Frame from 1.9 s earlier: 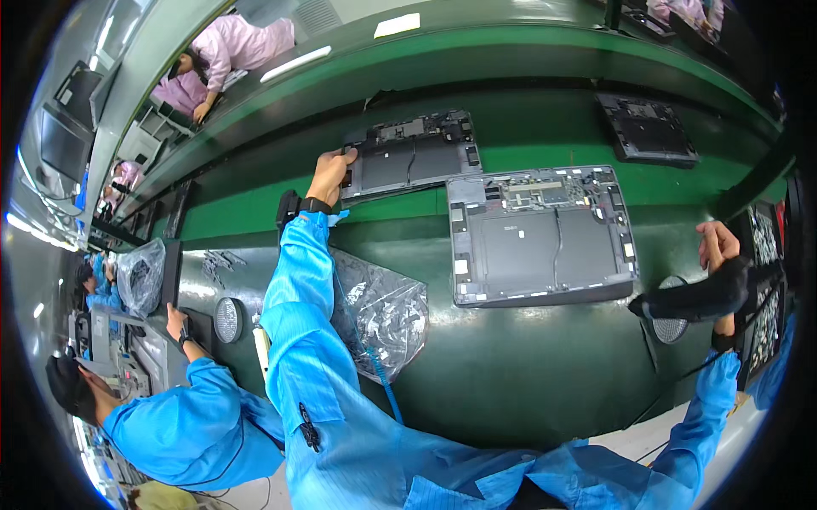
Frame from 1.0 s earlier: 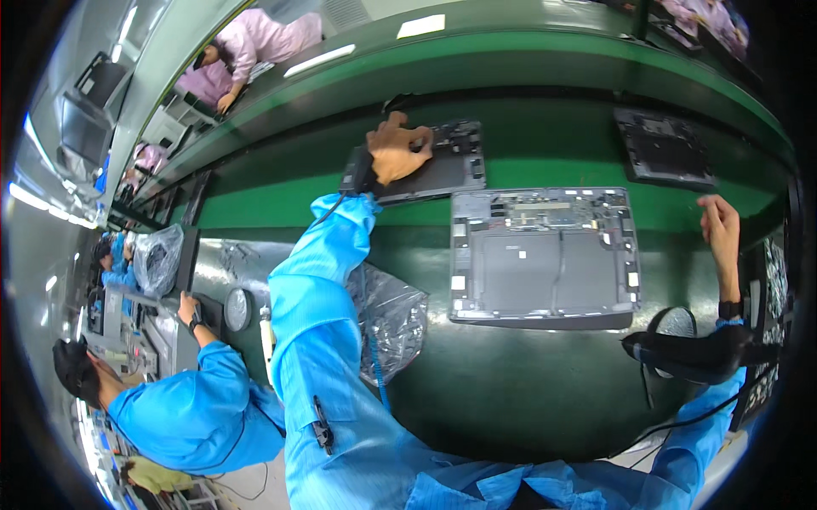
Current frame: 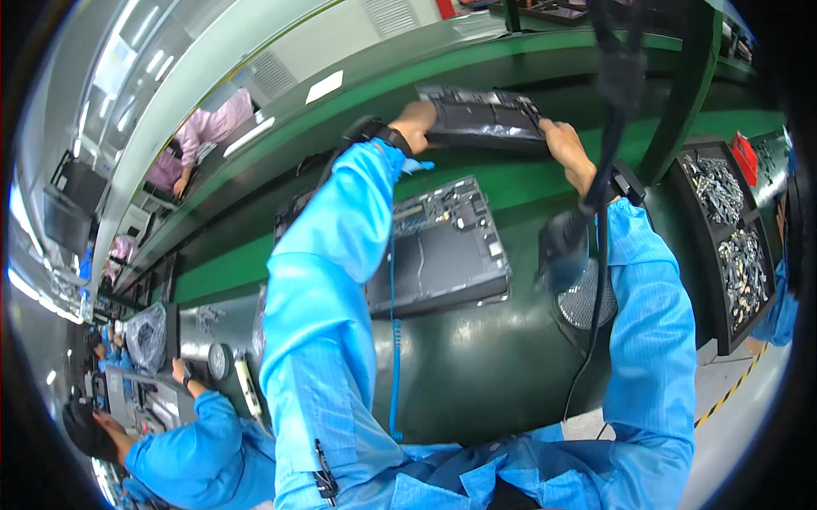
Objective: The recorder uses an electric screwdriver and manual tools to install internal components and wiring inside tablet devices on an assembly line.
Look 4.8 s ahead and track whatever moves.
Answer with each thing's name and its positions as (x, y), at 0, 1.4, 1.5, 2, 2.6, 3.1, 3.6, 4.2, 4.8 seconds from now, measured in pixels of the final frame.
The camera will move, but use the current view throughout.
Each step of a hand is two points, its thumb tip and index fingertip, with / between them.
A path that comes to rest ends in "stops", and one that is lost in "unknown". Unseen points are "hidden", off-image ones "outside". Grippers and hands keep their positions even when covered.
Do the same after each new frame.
open tablet chassis: (483, 120) (464, 362) (463, 364) (458, 373) stops
black electric screwdriver: (564, 249) (564, 249) (564, 249) (564, 249) (564, 249) (564, 249) (564, 249) (564, 249) (667, 252)
left hand: (433, 126)/(440, 120) (350, 318)/(346, 315) (350, 314)/(347, 312) (439, 361)/(446, 353) (484, 373)/(489, 354) (483, 364)/(492, 347) (482, 363)/(498, 347) (483, 362)/(500, 345) (475, 367)/(497, 350)
right hand: (540, 122)/(544, 131) (527, 393)/(537, 357) (522, 381)/(523, 358) (454, 365)/(449, 346) (525, 357)/(522, 351) (520, 355)/(514, 346) (523, 353)/(513, 345) (533, 325)/(531, 290) (640, 233)/(637, 217)

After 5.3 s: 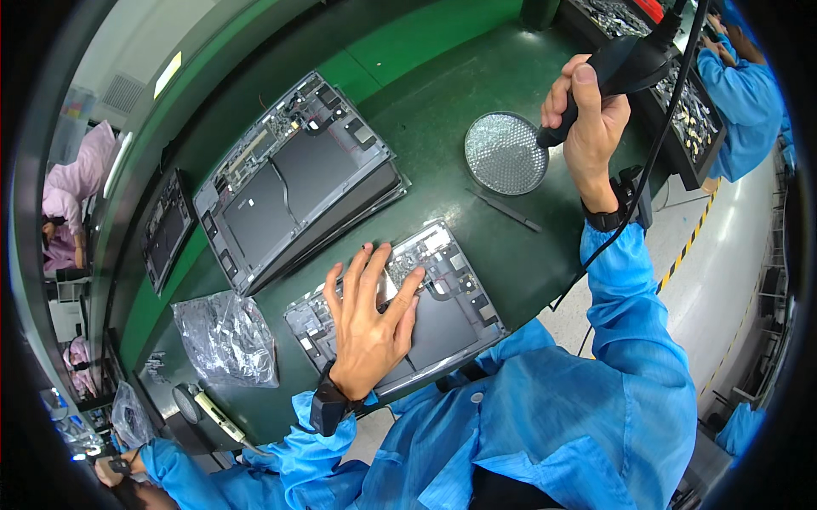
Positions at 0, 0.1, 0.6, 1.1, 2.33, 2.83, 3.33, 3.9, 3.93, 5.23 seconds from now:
black electric screwdriver: (610, 79) (612, 72) (600, 79) (622, 79) (358, 273) (354, 297) (355, 292) (392, 264) (400, 256) (431, 251)
left hand: (407, 303)/(421, 272) (407, 302)/(421, 271) (408, 300)/(421, 270) (411, 298)/(423, 269) (420, 290)/(428, 263) (422, 288)/(425, 264) (427, 286)/(428, 262) (422, 288)/(426, 264) (420, 288)/(425, 266) (401, 295)/(394, 279)
right hand: (580, 65)/(561, 70) (580, 67)/(560, 71) (567, 67)/(556, 72) (601, 53)/(573, 55) (381, 216)/(374, 201) (378, 242)/(371, 220) (373, 238)/(380, 224) (406, 192)/(389, 165) (417, 184)/(397, 159) (416, 206)/(401, 190)

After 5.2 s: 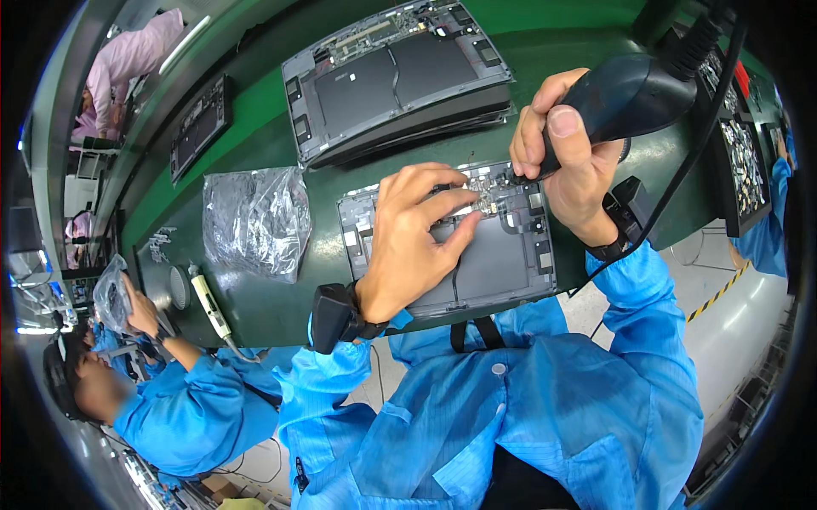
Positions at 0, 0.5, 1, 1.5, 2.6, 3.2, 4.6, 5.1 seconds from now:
black electric screwdriver: (610, 108) (603, 111) (640, 135) (631, 163) (631, 173) (622, 127) (593, 125) (560, 39)
left hand: (470, 217)/(472, 197) (479, 207)/(479, 188) (502, 196)/(499, 181) (492, 200)/(487, 189) (493, 202)/(491, 190) (491, 232)/(503, 202) (496, 229)/(512, 196) (471, 175)/(462, 155)
right hand: (554, 109)/(534, 98) (558, 104)/(543, 94) (647, 117)/(598, 94) (648, 163)/(588, 114) (625, 178)/(573, 124) (571, 119)/(555, 109) (525, 127)/(530, 130) (591, 56)/(616, 26)

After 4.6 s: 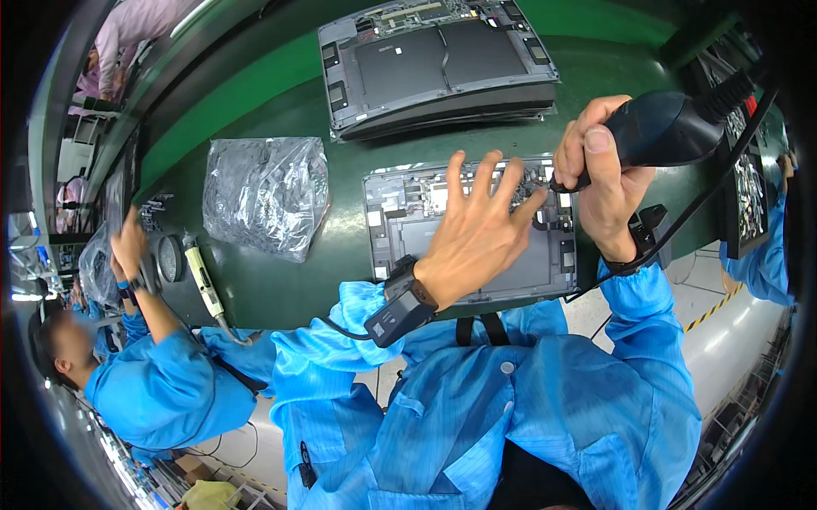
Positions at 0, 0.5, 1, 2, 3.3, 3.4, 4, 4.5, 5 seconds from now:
black electric screwdriver: (645, 135) (625, 55) stops
left hand: (519, 225)/(539, 193) (503, 168)/(496, 147) (506, 161)/(504, 154) (492, 205)/(492, 180) (493, 204)/(490, 171) (490, 206)/(488, 171) (490, 205)/(488, 168) (484, 207)/(487, 171) (471, 207)/(481, 173)
right hand: (580, 126)/(581, 130) (640, 72)/(664, 51) (520, 154)/(518, 143) (514, 169)/(515, 161) (506, 159)/(503, 150) (507, 154)/(505, 147) (497, 154)/(505, 151) (595, 179)/(596, 171) (626, 205)/(629, 181)

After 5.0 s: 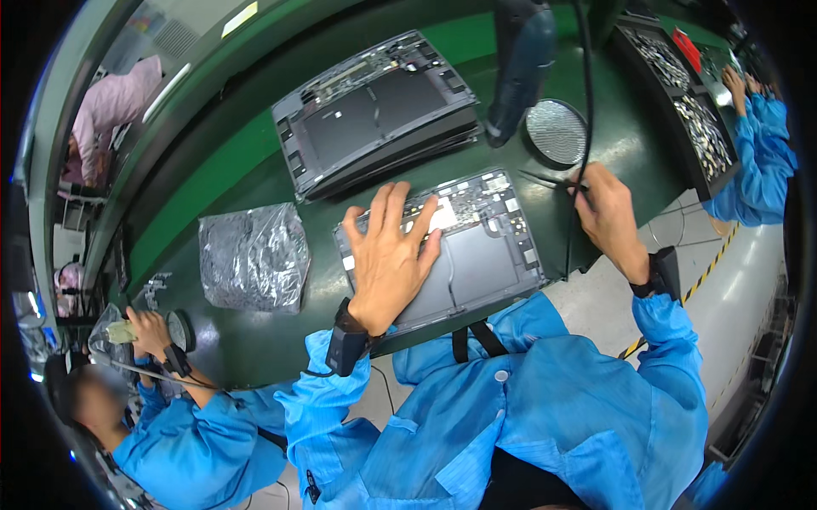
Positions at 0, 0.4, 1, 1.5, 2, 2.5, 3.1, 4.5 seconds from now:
black tweezers: (554, 182) (475, 164) (474, 171) (467, 178) (561, 181) hidden hidden hidden
left hand: (432, 235)/(433, 203) (437, 236)/(435, 201) (441, 234)/(436, 200) (443, 233)/(439, 197) (442, 235)/(437, 204) (440, 238)/(436, 205) (443, 236)/(437, 204) (449, 234)/(448, 200)
right hand: (579, 191)/(574, 169) (453, 186)/(447, 174) (450, 187)/(455, 178) (447, 189)/(446, 180) (563, 189)/(563, 171) (455, 203)/(448, 193) (456, 194)/(454, 188) (489, 195)/(465, 190)

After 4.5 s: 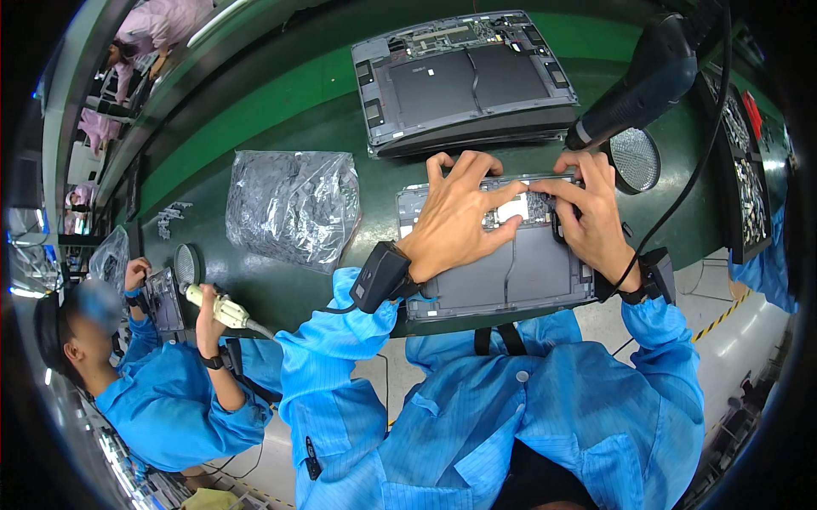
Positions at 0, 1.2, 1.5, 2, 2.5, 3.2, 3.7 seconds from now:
open tablet chassis: (498, 249) (255, 128) (317, 48) (303, 56) stops
open tablet chassis: (463, 76) (463, 76) (463, 76) (468, 74) (449, 64) (449, 65) (353, 88)
left hand: (513, 224)/(520, 190) (191, 161)/(208, 147) (265, 63)/(271, 64) (319, 49)/(332, 64) (366, 66)/(367, 79) (366, 72)/(376, 58) (256, 127)/(262, 107)
right hand: (561, 197)/(541, 185) (632, 168)/(623, 172) (625, 121)/(619, 124) (564, 66)/(557, 62) (544, 87)/(541, 74) (538, 77)/(544, 84) (617, 141)/(610, 125)

